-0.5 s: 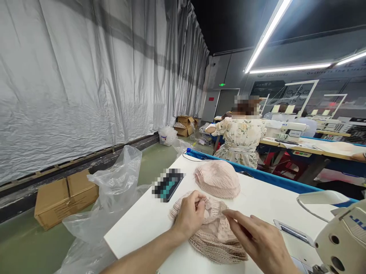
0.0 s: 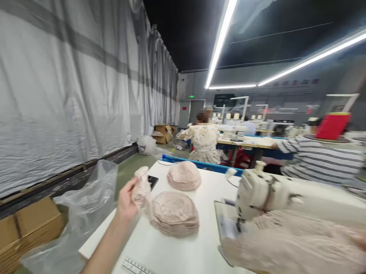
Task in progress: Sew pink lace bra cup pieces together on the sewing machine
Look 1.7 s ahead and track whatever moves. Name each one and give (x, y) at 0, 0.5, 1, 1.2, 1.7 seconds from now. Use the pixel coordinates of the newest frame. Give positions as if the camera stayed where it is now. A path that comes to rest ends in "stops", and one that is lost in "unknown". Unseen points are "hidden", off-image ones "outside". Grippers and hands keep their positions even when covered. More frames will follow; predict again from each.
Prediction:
pink lace bra cup piece: (188, 224) (228, 263) (220, 257) (220, 249) (215, 249)
pink lace bra cup piece: (236, 248) outside outside outside outside

